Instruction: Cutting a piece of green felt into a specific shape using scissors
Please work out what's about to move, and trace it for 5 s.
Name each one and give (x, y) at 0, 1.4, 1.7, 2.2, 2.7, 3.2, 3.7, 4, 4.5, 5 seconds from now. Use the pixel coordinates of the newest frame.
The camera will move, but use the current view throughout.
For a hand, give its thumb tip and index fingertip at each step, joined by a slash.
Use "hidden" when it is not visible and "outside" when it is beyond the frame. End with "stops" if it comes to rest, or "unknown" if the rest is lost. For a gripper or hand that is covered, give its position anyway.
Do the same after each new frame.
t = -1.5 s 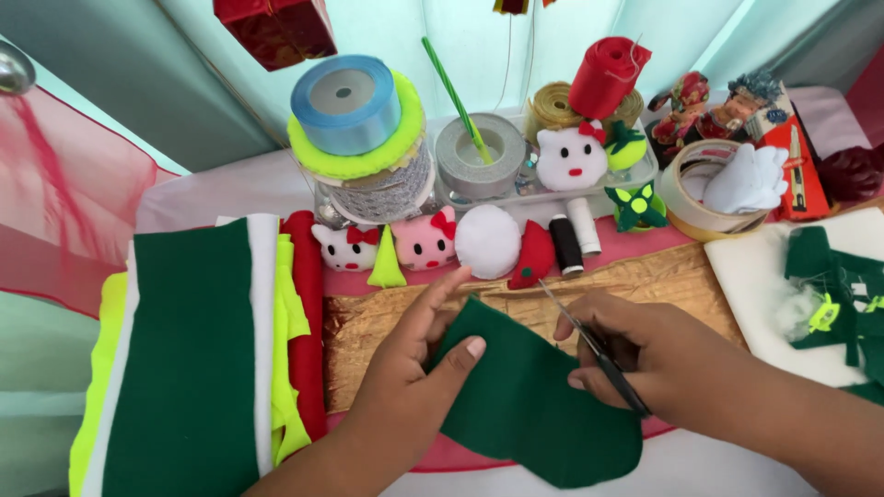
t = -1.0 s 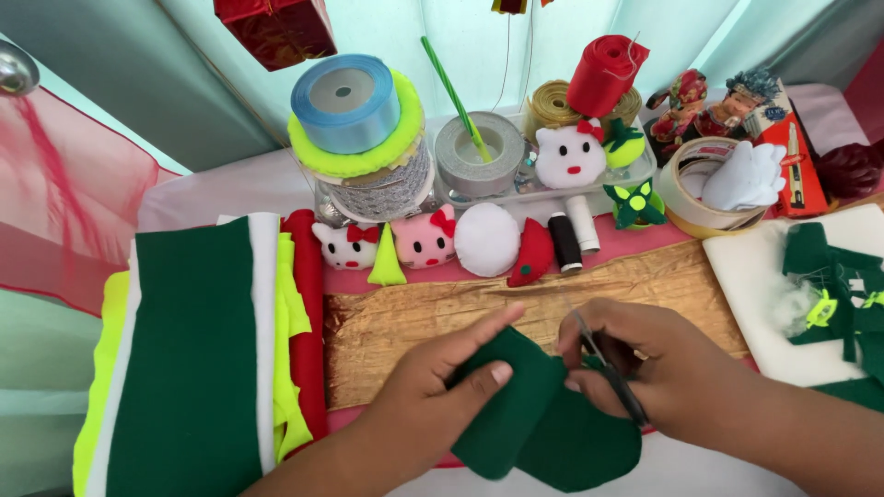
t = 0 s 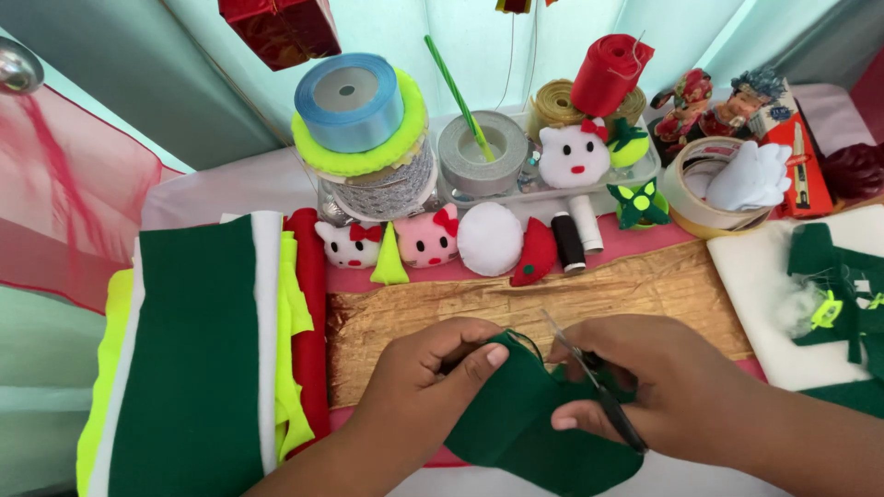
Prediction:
green felt piece with rounded end: (536, 418) (522, 434) (521, 435) (528, 424) (525, 430) (525, 429) (527, 429) (531, 426) (529, 440) (528, 441)
black-handled scissors: (597, 384) (570, 409) (572, 408) (585, 389) (590, 403) (584, 396) (586, 397) (603, 392) (587, 409) (582, 407)
left hand: (501, 351)/(511, 343) (507, 371)/(505, 372) (507, 365)/(506, 374) (502, 356)/(513, 353) (503, 358)/(519, 357) (508, 358)/(524, 357) (511, 362)/(524, 354) (509, 363)/(523, 352) (524, 375)/(530, 383) (526, 376)/(532, 389)
right hand: (559, 421)/(552, 358) (543, 443)/(580, 406) (547, 445)/(583, 404) (556, 443)/(570, 378) (564, 472)/(588, 408) (561, 459)/(595, 409) (562, 452)/(600, 411) (577, 459)/(594, 401) (559, 475)/(584, 413) (555, 467)/(605, 413)

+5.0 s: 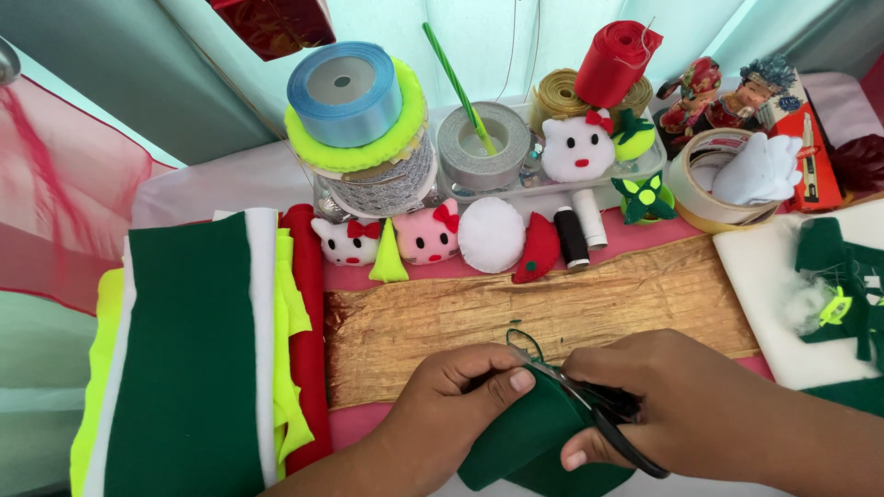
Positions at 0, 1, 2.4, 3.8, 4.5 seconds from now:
green felt piece with rounded end: (532, 439) (528, 414) (572, 349) (504, 315) (502, 356)
black-handled scissors: (587, 403) (601, 385) (693, 244) (634, 289) (605, 378)
left hand: (530, 373)/(536, 387) (480, 335)/(492, 323) (470, 324)/(476, 302) (514, 379)/(487, 258) (474, 330)/(468, 285)
right hand: (560, 464)/(610, 410) (571, 416)/(546, 360) (642, 282)/(650, 252) (594, 328)/(569, 274) (584, 393)/(557, 335)

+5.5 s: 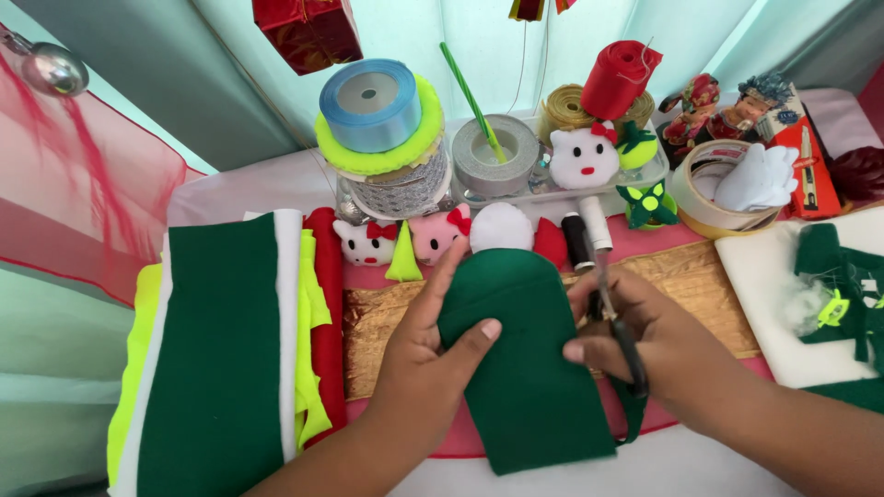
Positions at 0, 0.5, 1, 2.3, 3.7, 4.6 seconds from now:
green felt piece with rounded end: (528, 359) (543, 376) (536, 370) (541, 379) (541, 351) (572, 388)
black-handled scissors: (613, 320) (643, 295) (656, 306) (669, 300) (643, 321) (720, 277)
left hand: (492, 324)/(464, 242) (495, 331)/(426, 241) (489, 332)/(448, 237) (522, 354)/(533, 330) (486, 333)/(477, 310) (477, 334)/(457, 346)
right hand: (570, 354)/(575, 308) (593, 327)/(607, 276) (603, 335)/(619, 274) (608, 331)/(624, 273) (615, 355)/(594, 298) (656, 328)/(665, 262)

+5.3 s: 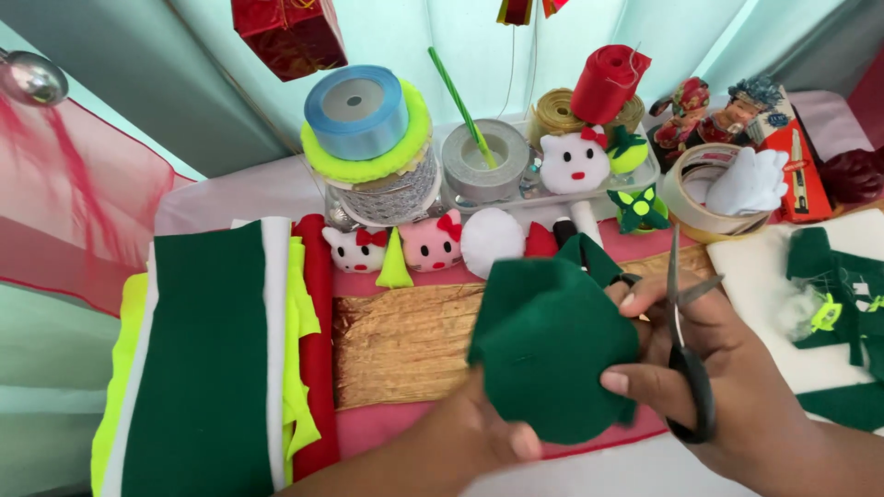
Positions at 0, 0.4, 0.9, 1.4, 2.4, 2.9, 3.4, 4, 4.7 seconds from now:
green felt piece with rounded end: (555, 348) (497, 341) (494, 318) (504, 327) (538, 382) (532, 385) (546, 388) (495, 273) (536, 315)
black-handled scissors: (682, 348) (617, 388) (593, 387) (587, 395) (643, 340) (593, 357) (622, 344) (760, 255) (632, 303)
left hand: (536, 432)/(571, 339) (477, 345)/(455, 298) (485, 338)/(496, 306) (523, 376)/(534, 329) unknown
right hand: (615, 380)/(632, 312) (573, 418)/(569, 346) (579, 412)/(554, 396) (555, 395)/(561, 381) (591, 359)/(601, 330) (571, 377)/(564, 351) (581, 354)/(584, 326) (688, 256)/(728, 203) (582, 336)/(585, 289)

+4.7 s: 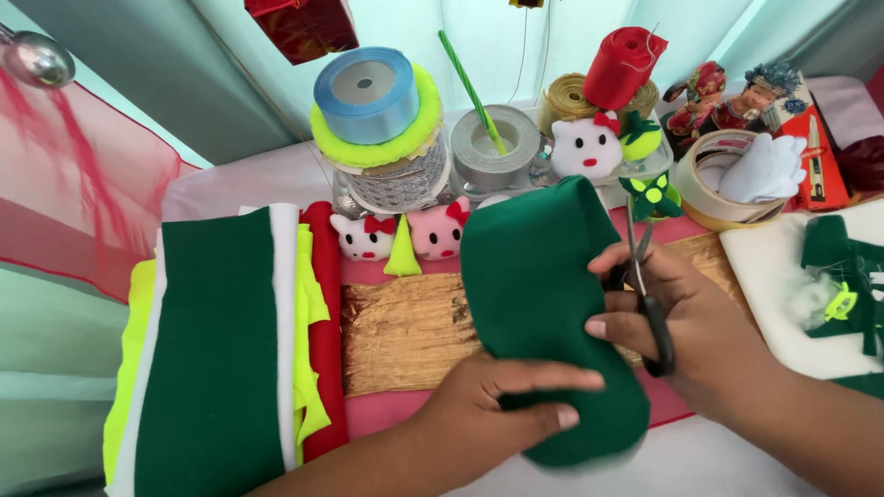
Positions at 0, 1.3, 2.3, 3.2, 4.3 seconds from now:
green felt piece with rounded end: (546, 304) (473, 250) (475, 250) (473, 249) (490, 262)
black-handled scissors: (642, 293) (608, 377) (602, 369) (602, 363) (612, 367)
left hand: (575, 409)/(595, 373) (500, 343)/(470, 255) (506, 344)/(480, 256) (505, 342)/(476, 254) (527, 366)/(504, 272)
right hand: (591, 325)/(594, 278) (569, 405)/(571, 383) (562, 407)/(587, 379) (560, 401)/(573, 369) (567, 396)/(618, 372)

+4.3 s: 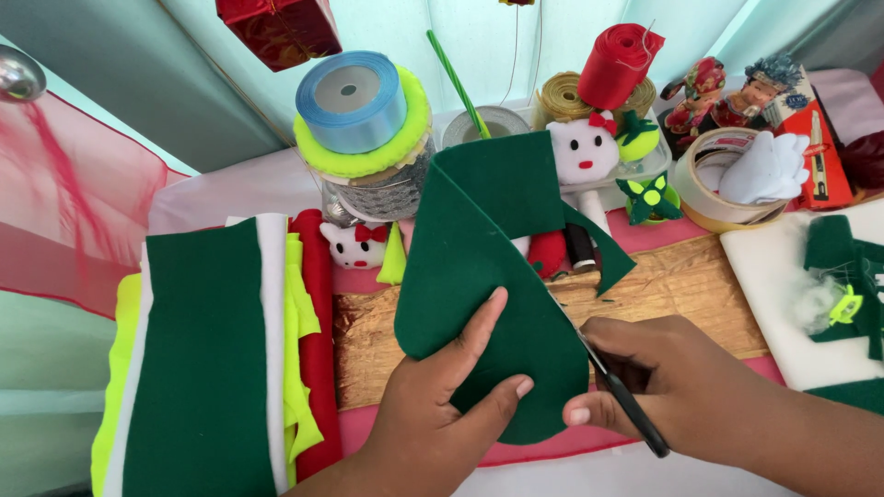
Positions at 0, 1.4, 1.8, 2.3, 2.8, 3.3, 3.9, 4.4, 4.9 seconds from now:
green felt piece with rounded end: (483, 276) (451, 280) (453, 256) (459, 261) (483, 301) (472, 305) (464, 285) (470, 294) (459, 295)
black-handled scissors: (612, 380) (631, 369) (618, 313) (615, 309) (619, 328) (642, 346) (624, 351) (620, 379) (633, 358)
left hand: (523, 385)/(498, 286) (410, 318)/(370, 231) (422, 292)/(416, 229) (443, 318)/(415, 207) (458, 324)/(448, 253) (453, 326)/(428, 241) (469, 354)/(520, 325) (487, 337)/(466, 260) (476, 351)/(451, 264)
right hand: (566, 412)/(618, 385) (582, 394)/(597, 337) (581, 346)/(600, 284) (582, 338)/(594, 283) (582, 356)/(586, 305) (595, 373)/(611, 314) (584, 380)/(587, 326) (595, 399)/(583, 353) (595, 387)/(592, 332)

